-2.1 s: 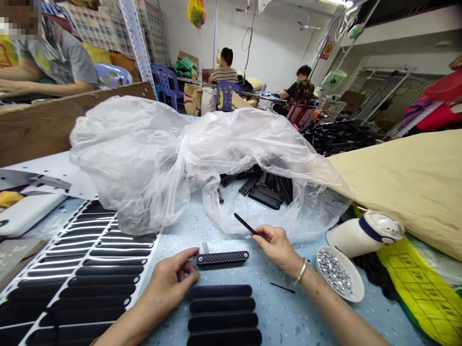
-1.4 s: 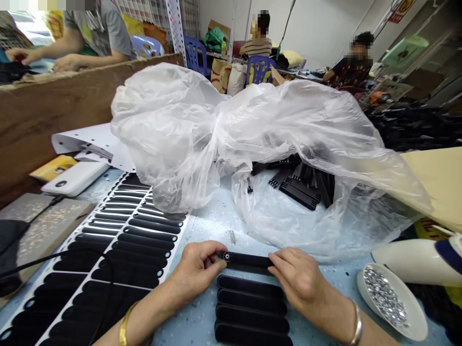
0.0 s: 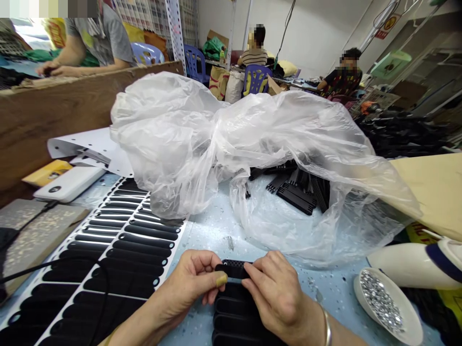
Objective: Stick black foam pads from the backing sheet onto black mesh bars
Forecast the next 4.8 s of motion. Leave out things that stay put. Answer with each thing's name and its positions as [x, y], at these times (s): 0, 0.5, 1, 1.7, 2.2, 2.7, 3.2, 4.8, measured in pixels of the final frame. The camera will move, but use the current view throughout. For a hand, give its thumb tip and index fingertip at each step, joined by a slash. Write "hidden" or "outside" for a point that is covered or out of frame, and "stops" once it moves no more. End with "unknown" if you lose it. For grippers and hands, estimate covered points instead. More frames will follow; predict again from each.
black mesh bar: [237, 264] [241, 267] [244, 270] [239, 269] [240, 269] [242, 269] [246, 268] [264, 292]
black mesh bar: [235, 289] [235, 289] [235, 289] [235, 289] [235, 289] [235, 289] [235, 289] [261, 300]
black mesh bar: [237, 306] [237, 306] [237, 306] [237, 306] [237, 306] [237, 306] [237, 306] [261, 314]
black mesh bar: [242, 324] [242, 324] [242, 324] [242, 324] [242, 324] [242, 324] [242, 324] [260, 329]
black mesh bar: [247, 340] [247, 340] [247, 340] [247, 340] [247, 340] [247, 340] [247, 340] outside
black foam pad: [235, 279] [240, 277] [244, 267] [240, 268] [240, 268] [241, 269] [243, 267] [259, 284]
left hand: [231, 275]/[223, 285] [232, 274]/[226, 277] [222, 271]/[227, 262] [222, 271]/[228, 265] [223, 270]/[229, 264] [222, 268]/[233, 262] [224, 268]/[234, 265] [243, 307]/[255, 279]
right hand: [251, 280]/[241, 270] [257, 273]/[246, 266] [260, 271]/[252, 265] [255, 270]/[246, 266] [253, 270]/[246, 269] [251, 269]/[246, 269] [251, 271]/[246, 267] [277, 279]/[270, 286]

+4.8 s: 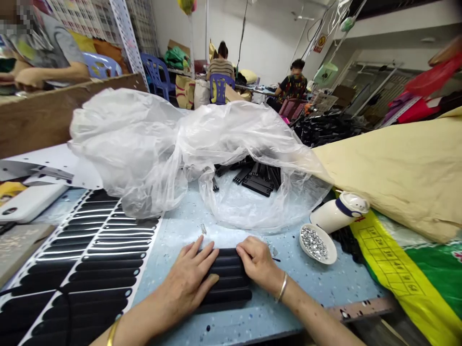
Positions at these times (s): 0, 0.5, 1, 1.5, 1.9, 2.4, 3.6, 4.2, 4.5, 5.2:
black mesh bar: [225, 254] [222, 261] [224, 257] [222, 222] [222, 222] [222, 222] [222, 222] [222, 222] [221, 233] [218, 244]
black mesh bar: [227, 263] [221, 268] [225, 268] [209, 233] [209, 233] [209, 233] [209, 233] [209, 233] [219, 242] [219, 254]
black mesh bar: [227, 273] [219, 277] [224, 279] [222, 257] [220, 243] [220, 243] hidden hidden [218, 251] [220, 263]
black mesh bar: [227, 284] [219, 290] [223, 290] [219, 251] [216, 258] [216, 258] hidden hidden [217, 259] [220, 272]
black mesh bar: [225, 296] [220, 305] [222, 300] [219, 278] [222, 280] [216, 273] hidden hidden [216, 268] [220, 284]
black foam pad: [225, 253] [222, 258] [224, 267] hidden hidden hidden hidden hidden hidden hidden
left hand: [213, 272]/[221, 250] [184, 312]/[204, 254] [198, 279]/[200, 280] unknown
right hand: [238, 245]/[235, 253] [241, 326]/[240, 262] [245, 261]/[245, 277] [241, 239]/[246, 264] [234, 259]/[249, 274] [240, 285]/[237, 276] [245, 264]/[244, 265] [268, 276]/[260, 281] [245, 236]/[237, 232] [261, 244]/[250, 237]

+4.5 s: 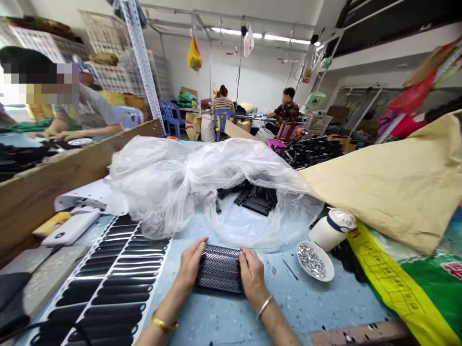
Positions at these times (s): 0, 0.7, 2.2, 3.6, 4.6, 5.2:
black mesh bar: [222, 251] [220, 261] [225, 263] stops
black mesh bar: [220, 259] [221, 271] [225, 273] stops
black mesh bar: [219, 268] [222, 281] stops
black mesh bar: [219, 277] [222, 290] [226, 294] stops
black mesh bar: [218, 285] [221, 302] [223, 313] stops
black foam pad: hidden hidden hidden hidden outside [158, 322]
white backing sheet of black pads: [134, 284] [134, 284] [133, 292] [156, 299] [167, 296] [161, 297]
left hand: [200, 242]/[206, 239] [197, 262]/[204, 252] outside outside outside outside
right hand: [243, 253]/[237, 251] [257, 261]/[249, 256] outside outside outside [166, 300]/[165, 311]

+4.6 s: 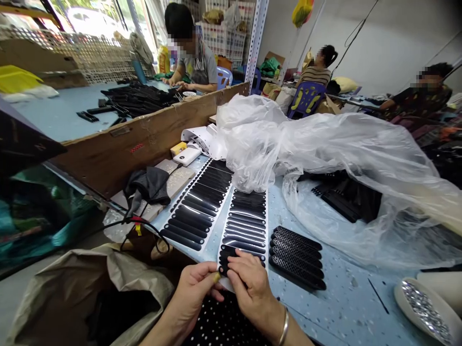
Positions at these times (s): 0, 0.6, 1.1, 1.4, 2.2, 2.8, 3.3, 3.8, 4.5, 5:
black mesh bar: [297, 277] [297, 277] [297, 277] [297, 277] [293, 265] [290, 273] stops
black foam pad: [240, 274] [258, 246] [303, 294] [290, 296] [317, 274] [293, 268] stops
white backing sheet of black pads: [245, 231] [238, 228] [238, 224] stops
left hand: [226, 272]/[229, 273] [212, 259]/[210, 255] [228, 268]/[221, 254] [286, 284]/[278, 296] [276, 260]/[278, 252] [272, 261]/[275, 252] [271, 260]/[276, 253] stops
right hand: [231, 273]/[224, 266] [267, 234]/[261, 241] [294, 290]/[287, 280] [295, 308]/[289, 293] [329, 284]/[323, 278] [309, 278]/[301, 271] [307, 277]/[299, 272] stops

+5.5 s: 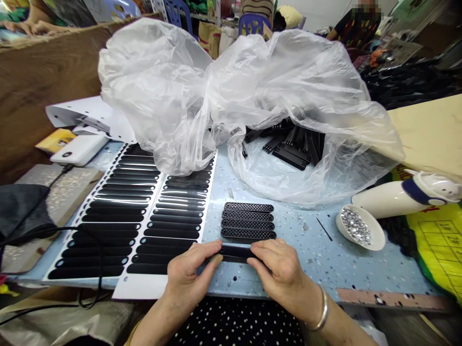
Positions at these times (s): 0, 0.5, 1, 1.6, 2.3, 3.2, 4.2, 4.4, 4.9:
black mesh bar: [238, 255] [237, 255] [237, 255] [240, 254] [240, 253] [247, 252] [247, 251] [248, 255] [246, 258]
black foam pad: [238, 252] [237, 252] [237, 252] [240, 251] [240, 250] [247, 249] [247, 250] [248, 254] [247, 256]
left hand: [217, 256]/[225, 247] [217, 256]/[225, 243] [217, 252]/[223, 243] [223, 246]/[227, 248] [224, 245]/[227, 247] [235, 251]/[238, 244] [233, 253]/[239, 245] [234, 255]/[241, 249] [234, 257]/[242, 254]
right hand: [254, 256]/[247, 254] [254, 255]/[247, 254] [255, 256]/[247, 254] [254, 255]/[249, 250] [258, 259]/[254, 246] [266, 259]/[266, 246] [269, 247]/[269, 253] [274, 242]/[270, 253] [262, 247]/[268, 264]

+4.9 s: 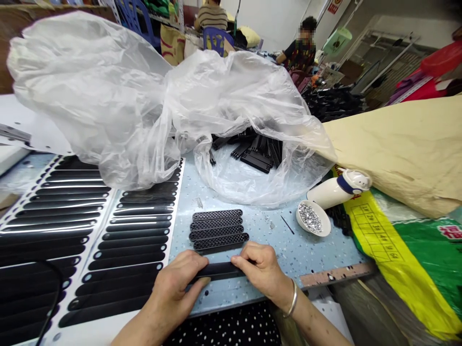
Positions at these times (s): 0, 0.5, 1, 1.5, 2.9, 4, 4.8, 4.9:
black mesh bar: [218, 271] [212, 274] [212, 275] [219, 276] [211, 293] [194, 321] stops
black foam pad: [218, 269] [212, 273] [212, 274] [219, 273] [210, 290] [193, 319] stops
black foam pad: hidden hidden hidden hidden [108, 312] outside [102, 329] [113, 311]
white backing sheet of black pads: [132, 248] [132, 248] [132, 248] [132, 248] [132, 248] [144, 261] [135, 266] [135, 264]
left hand: [204, 273]/[212, 268] [206, 275]/[214, 272] [205, 276]/[213, 271] [205, 277]/[212, 266] outside outside outside outside
right hand: [233, 256]/[240, 272] [221, 267]/[223, 273] [219, 260]/[223, 272] [254, 243]/[250, 260] [236, 296]/[230, 289] outside [106, 313]/[103, 325] [115, 300]/[112, 308]

